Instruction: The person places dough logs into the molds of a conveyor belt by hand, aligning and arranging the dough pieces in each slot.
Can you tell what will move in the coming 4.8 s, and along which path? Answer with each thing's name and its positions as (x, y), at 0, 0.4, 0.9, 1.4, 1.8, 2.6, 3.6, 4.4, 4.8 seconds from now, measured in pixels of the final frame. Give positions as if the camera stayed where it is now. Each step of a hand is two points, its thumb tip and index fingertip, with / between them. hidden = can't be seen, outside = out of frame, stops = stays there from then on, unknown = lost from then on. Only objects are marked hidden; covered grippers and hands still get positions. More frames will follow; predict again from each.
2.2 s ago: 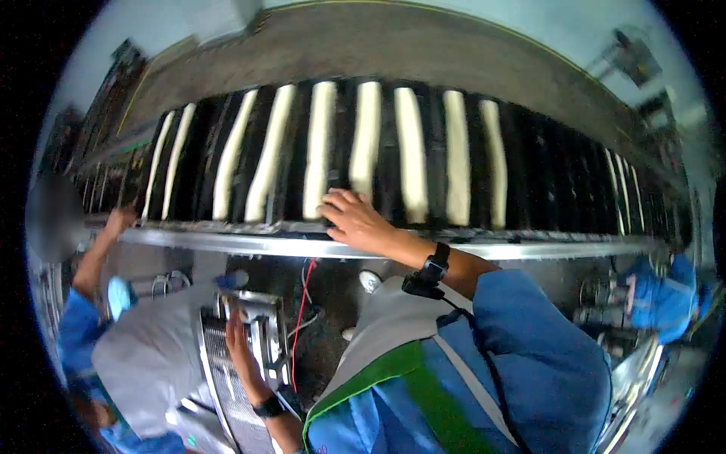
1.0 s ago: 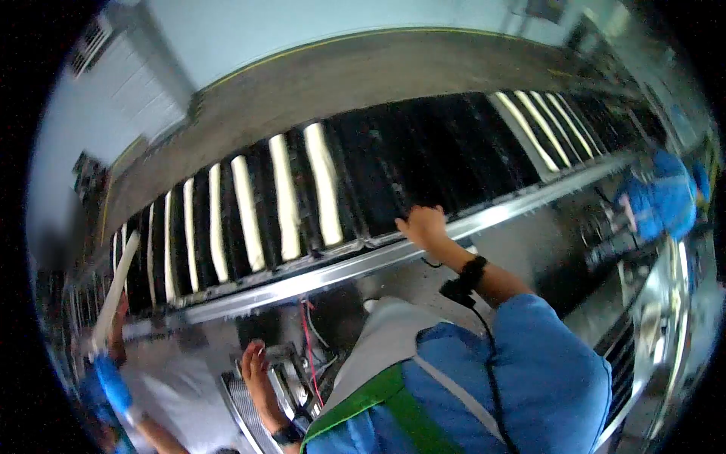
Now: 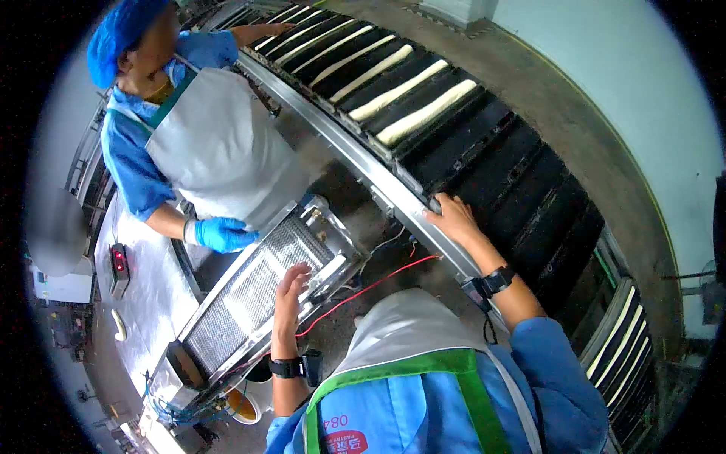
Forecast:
pale dough log: hidden hidden (195, 365) (205, 354) (206, 376) (529, 160) stops
black slotted mold tray: (516, 199) (504, 176) (479, 162) (460, 142) (493, 140) stops
left hand: (300, 277)/(307, 267) (281, 316)/(286, 307) (255, 346)/(252, 339) (207, 343)/(206, 355) (205, 383)/(200, 372) (475, 167)/(470, 156) (269, 360)/(265, 351) (205, 380)/(207, 376) (205, 363)/(209, 360)
right hand: (426, 214)/(442, 202) (500, 256)/(516, 231) (511, 268)/(523, 255) (490, 251)/(496, 242) (495, 259)/(504, 251) (525, 260)/(523, 255) (512, 250)/(517, 242) (528, 270)/(535, 261) (534, 267)/(541, 258)

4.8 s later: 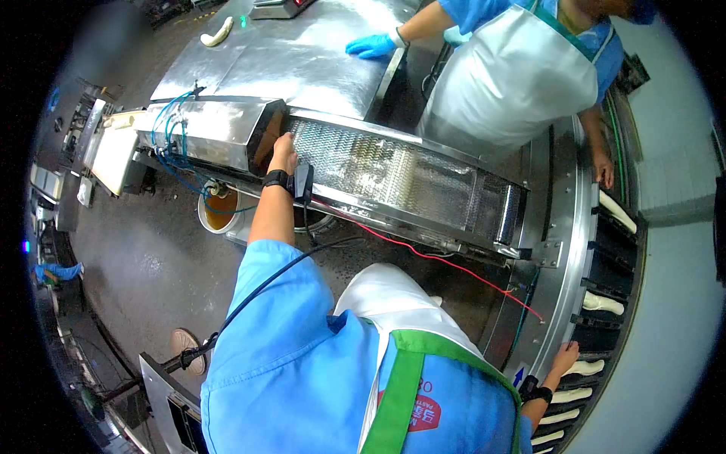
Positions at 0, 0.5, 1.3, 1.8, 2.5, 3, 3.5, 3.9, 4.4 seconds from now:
pale dough log: hidden hidden (293, 140) (553, 171) (618, 352) (612, 345) (604, 338) (612, 348) (601, 350)
left hand: (290, 133)/(294, 135) (297, 131)/(301, 136) (312, 157)/(304, 144) (499, 143)/(488, 129) (607, 312)/(606, 305) (616, 348)/(613, 340) (598, 331)/(603, 335) (601, 324)/(597, 332) (552, 311)/(560, 309)
right hand: (565, 344)/(571, 343) (564, 346)/(570, 344) (561, 348)/(568, 345) (571, 348)/(573, 348) (578, 348)/(579, 348) stops

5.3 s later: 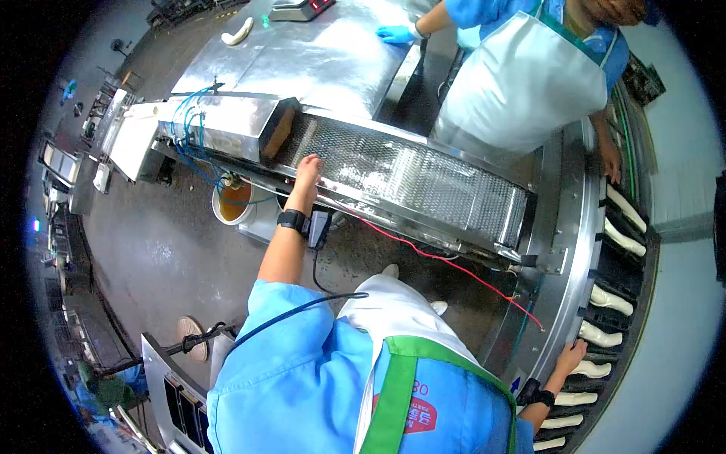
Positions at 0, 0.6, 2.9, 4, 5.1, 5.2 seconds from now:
pale dough log: hidden (287, 123) (647, 275) (640, 403) stops
left hand: (318, 159)/(318, 155) (314, 124)/(287, 139) (610, 235)/(610, 234) (524, 346)/(524, 332) outside/(398, 450) outside/(382, 452)
right hand: (571, 343)/(576, 343) (566, 353)/(569, 359) (592, 324)/(592, 323) outside outside outside

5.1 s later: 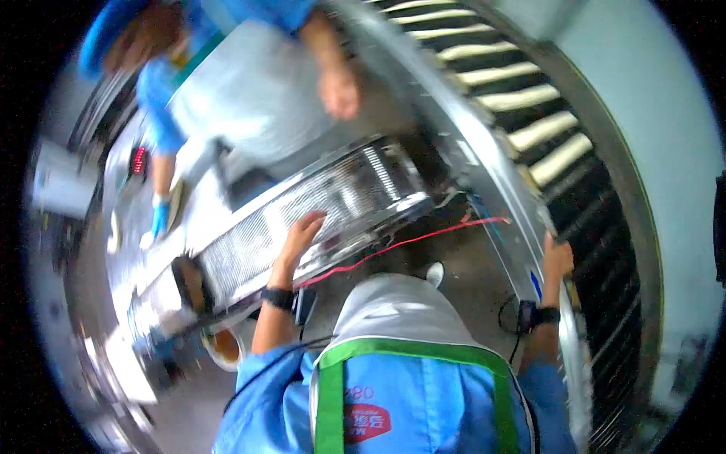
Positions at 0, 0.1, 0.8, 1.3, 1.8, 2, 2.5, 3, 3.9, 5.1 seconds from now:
pale dough log: hidden hidden (228, 262) (237, 276) (227, 243) (356, 157) (579, 122) (562, 132) stops
black slotted mold tray: (601, 244) (601, 239) (568, 201) (572, 159) (578, 162) (574, 152) (539, 103) stops
left hand: (318, 224)/(322, 219) (318, 242)/(321, 235) (229, 259)/(229, 271) (250, 248)/(251, 245) (259, 252)/(265, 239) (323, 177)/(340, 160) (544, 125)/(543, 116) (523, 161)/(529, 154) (324, 277)/(327, 265) (228, 270)/(230, 274)
right hand: (549, 233)/(560, 245) (559, 234)/(572, 246) (522, 220)/(543, 206) (548, 258)/(571, 244) (575, 260)/(586, 247) (569, 257)/(577, 248) (560, 218)/(564, 211) (544, 190)/(548, 183) (547, 204)/(554, 202) (560, 225)/(571, 233)

